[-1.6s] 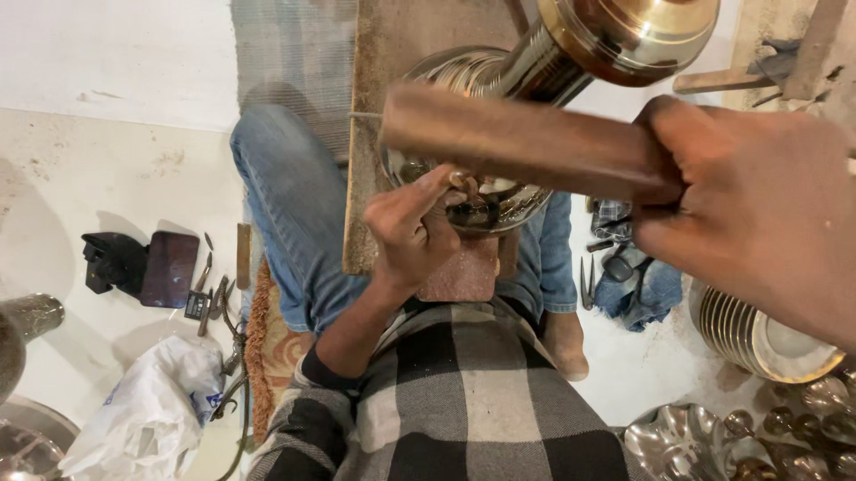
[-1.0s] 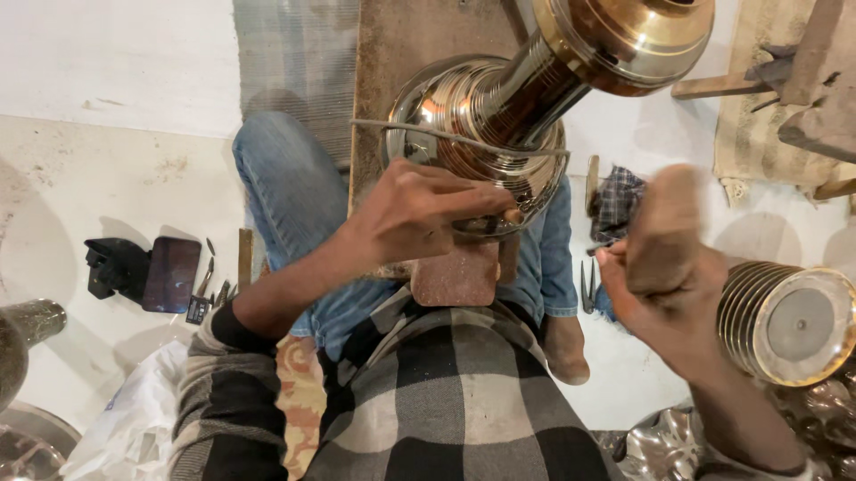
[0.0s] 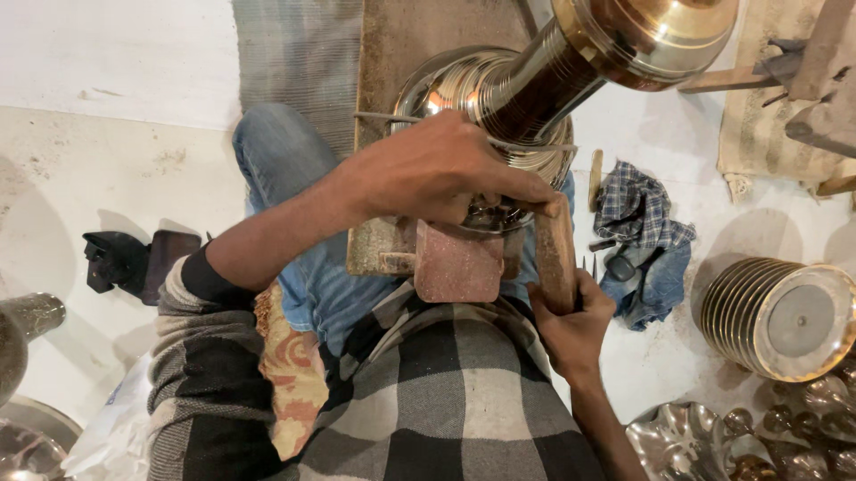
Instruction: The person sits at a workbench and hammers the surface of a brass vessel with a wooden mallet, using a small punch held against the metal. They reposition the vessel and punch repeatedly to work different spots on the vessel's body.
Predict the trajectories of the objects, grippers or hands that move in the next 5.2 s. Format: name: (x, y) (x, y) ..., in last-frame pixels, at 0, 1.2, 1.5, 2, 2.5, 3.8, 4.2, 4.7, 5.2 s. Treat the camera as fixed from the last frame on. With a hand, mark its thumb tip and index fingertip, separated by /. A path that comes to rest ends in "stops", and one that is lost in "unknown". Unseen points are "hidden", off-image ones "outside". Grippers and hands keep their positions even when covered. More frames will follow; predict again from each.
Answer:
wooden mallet: (556, 261) (633, 203) (549, 157) (502, 151) (527, 203) (614, 159) (600, 124) (531, 26) hidden
small metal punch: (538, 207) (497, 181) hidden hidden hidden (483, 107) (444, 89) (391, 63) hidden
left hand: (484, 208)/(555, 195) (468, 188)/(500, 163) (412, 158)/(447, 129) (405, 185)/(420, 177) (418, 193)/(431, 189) (416, 108)/(491, 70) (416, 89)/(472, 23) (354, 68)/(388, 17) outside
right hand: (532, 287)/(550, 283) (616, 235)/(639, 220) (651, 211)/(664, 167) (620, 222)/(647, 176) (608, 242)/(644, 209) (569, 211)/(586, 203) (661, 174)/(694, 132) (690, 123)/(737, 51) unknown

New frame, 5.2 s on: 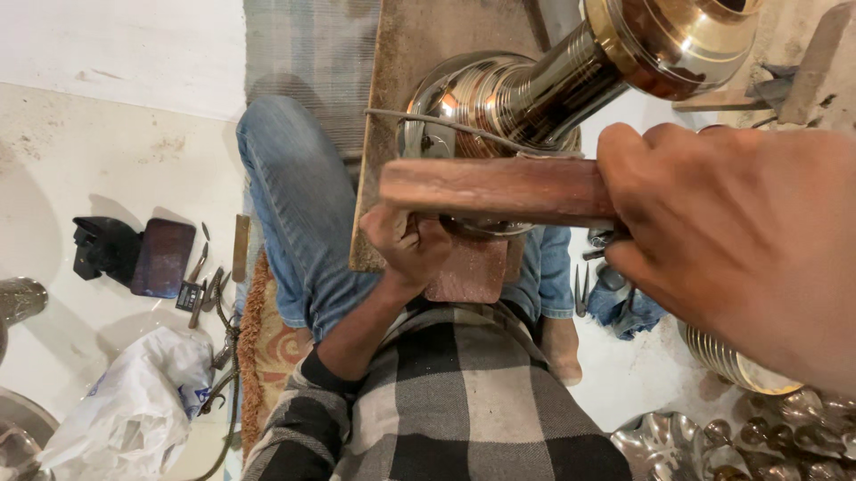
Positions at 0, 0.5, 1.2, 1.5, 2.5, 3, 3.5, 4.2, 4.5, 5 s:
wooden mallet: (515, 190) (558, 157) (605, 215) (645, 206) (687, 262) (670, 223) (635, 259) (695, 307) (630, 280) (672, 316)
small metal punch: hidden hidden hidden (515, 214) (562, 218) (550, 227) (575, 239) (608, 254) (621, 245) (609, 259)
long-necked brass vessel: (551, 94) (551, 94) (551, 94) (551, 94) (616, 126) (628, 116) stops
left hand: (424, 209)/(419, 186) (449, 195)/(451, 204) (470, 203)/(490, 196) (481, 200)/(527, 188) (553, 223)/(569, 202) (526, 228)/(559, 197) (551, 256)/(529, 232) (554, 237)/(603, 234) (566, 220)/(625, 228) (555, 234)/(608, 239)
right hand: (618, 245)/(659, 192) (638, 190)/(693, 143) (694, 282)/(720, 233) (710, 267)/(731, 236) (586, 290)/(589, 288) (709, 325)/(781, 266) (726, 283)/(740, 289) (657, 352)/(720, 316) (598, 327)/(652, 289) (629, 330)/(664, 316)

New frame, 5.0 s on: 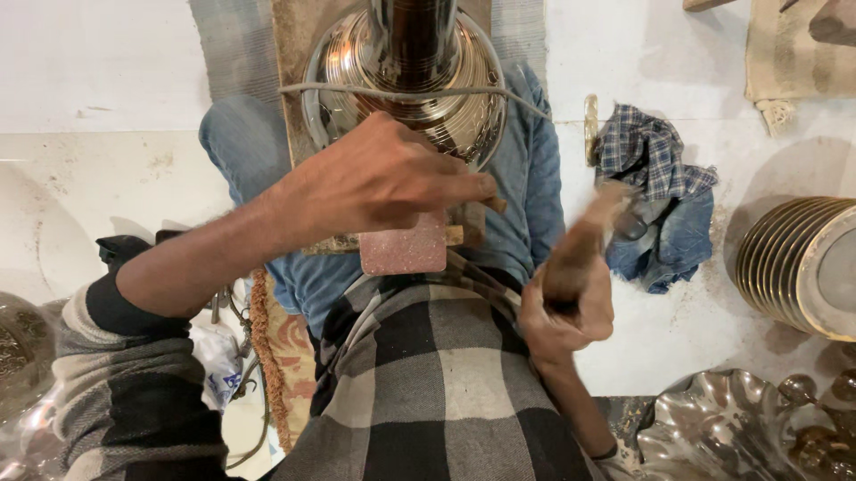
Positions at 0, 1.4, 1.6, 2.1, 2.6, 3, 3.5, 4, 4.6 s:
wooden mallet: (582, 251) (443, 160) (436, 181) (549, 145) (530, 215) (545, 237) (547, 262) (623, 221) (532, 191)
small metal punch: (491, 202) hidden hidden (435, 176) (447, 176) (491, 184) (496, 207) (474, 186) (436, 177)
left hand: (437, 184)/(484, 182) (397, 175)/(391, 168) (423, 198)/(398, 188) (405, 188)/(419, 174) (461, 194)/(466, 164) (439, 174)/(496, 168) (451, 185)/(493, 187) (436, 176)/(468, 163) (408, 199)/(416, 168)
right hand: (543, 270)/(571, 252) (549, 233)/(545, 166) (541, 245)/(505, 182) (602, 236)/(634, 159) (574, 273)/(586, 223) (517, 285)/(559, 236) (527, 285)/(568, 275) (577, 262)/(613, 227) (586, 246)/(597, 168)

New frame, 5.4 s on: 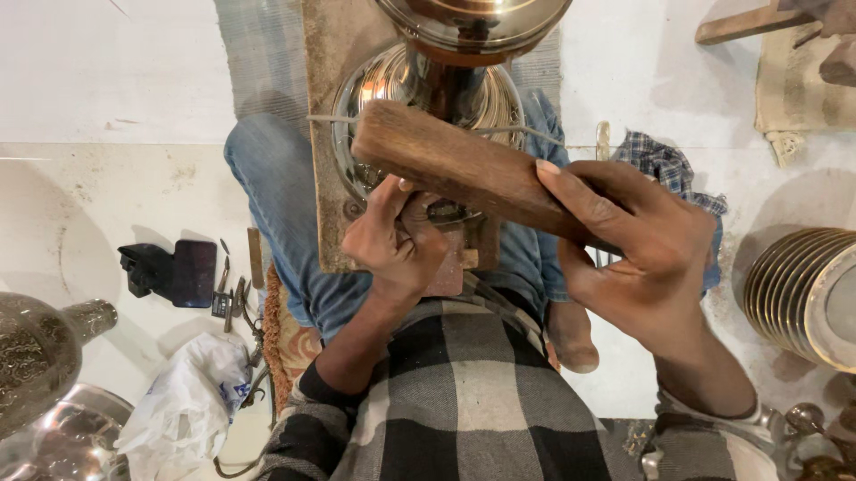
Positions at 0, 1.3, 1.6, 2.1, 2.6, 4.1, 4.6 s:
wooden mallet: (481, 174) (547, 216) (575, 227) (573, 260) (577, 256) (536, 245) (580, 257)
small metal punch: (405, 187) hidden (497, 195) (503, 192) (515, 215) hidden (425, 153)
left hand: (416, 184)/(405, 166) (436, 201)/(472, 166) (444, 195)/(492, 178) (461, 187)/(519, 183) (465, 199)/(531, 202) (426, 215)/(446, 189) (435, 174)/(429, 141)
right hand: (572, 229)/(548, 163) (621, 255)/(621, 214) (600, 295)/(624, 238) (542, 301)/(583, 266) (537, 289)/(577, 262) (610, 266)/(592, 226) (547, 249)/(532, 224)

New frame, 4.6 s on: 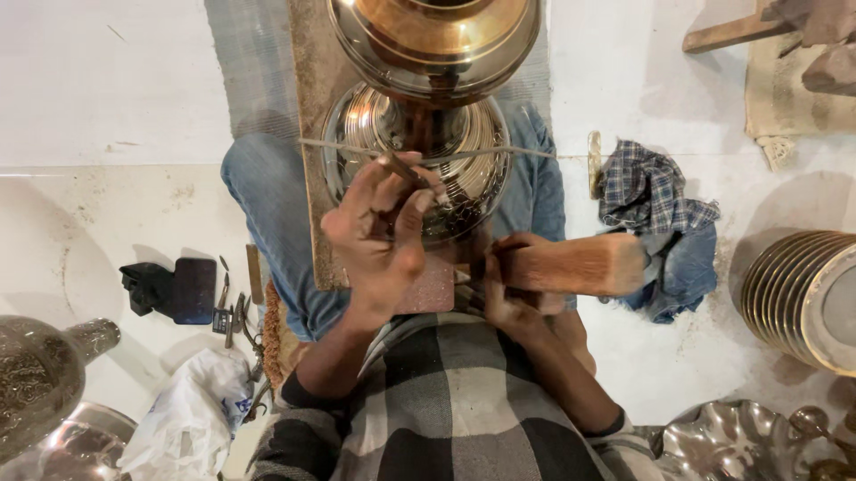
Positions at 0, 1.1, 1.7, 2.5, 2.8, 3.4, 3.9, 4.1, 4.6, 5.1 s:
wooden mallet: (568, 265) (569, 229) (554, 251) (553, 265) (611, 252) (542, 224) (617, 208) (575, 220) (451, 208) (363, 191)
small metal punch: (404, 171) (477, 179) (490, 208) (498, 212) (497, 209) (467, 172) (461, 197) (455, 199) (439, 197) (422, 196)
left hand: (416, 190)/(407, 159) (423, 207)/(468, 163) (450, 204)/(494, 197) (453, 199)/(503, 196) (451, 196)/(495, 197) (416, 203)/(463, 177) (404, 221)/(448, 179) (403, 220)/(442, 184) (377, 209)/(362, 185) (386, 226)/(379, 214)
right hand: (536, 257)/(521, 233) (622, 289)/(638, 218) (570, 295)/(591, 259) (533, 310)/(569, 268) (557, 300)/(586, 261) (582, 290)/(589, 252) (574, 271)/(583, 223) (590, 276)/(609, 215) (523, 278)/(515, 219) (519, 224)/(401, 182)

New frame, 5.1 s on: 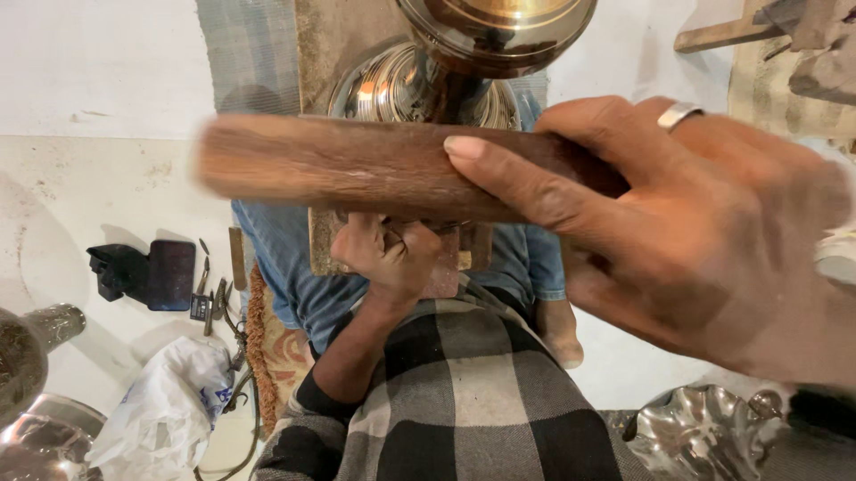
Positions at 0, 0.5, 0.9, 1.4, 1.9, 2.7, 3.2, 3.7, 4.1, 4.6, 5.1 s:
wooden mallet: (408, 170) (530, 144) (568, 215) (550, 238) (620, 231) (513, 156) (530, 203) (586, 227) (528, 172) (465, 158) (519, 171)
small metal punch: (444, 179) (426, 176) (468, 174) (500, 194) (493, 187) (426, 189) (467, 187) (508, 184) (433, 185) hidden hidden
left hand: (400, 210)/(394, 198) (412, 186)/(418, 157) (428, 202)/(459, 154) (424, 185)/(505, 172) (454, 190)/(494, 170) (407, 211)/(422, 179) (428, 196)/(447, 160) (446, 191)/(498, 160) (418, 193)/(435, 153) (406, 191)/(412, 170) (420, 197)/(426, 171)
right hand: (572, 209)/(457, 159) (650, 251)/(630, 148) (619, 276)/(630, 212) (548, 294)/(575, 247) (586, 271)/(607, 228) (605, 227)/(577, 156) (569, 256)/(579, 182) (593, 271)/(620, 227) (623, 234)/(607, 172) (614, 207)/(528, 134) (639, 236)/(570, 152)

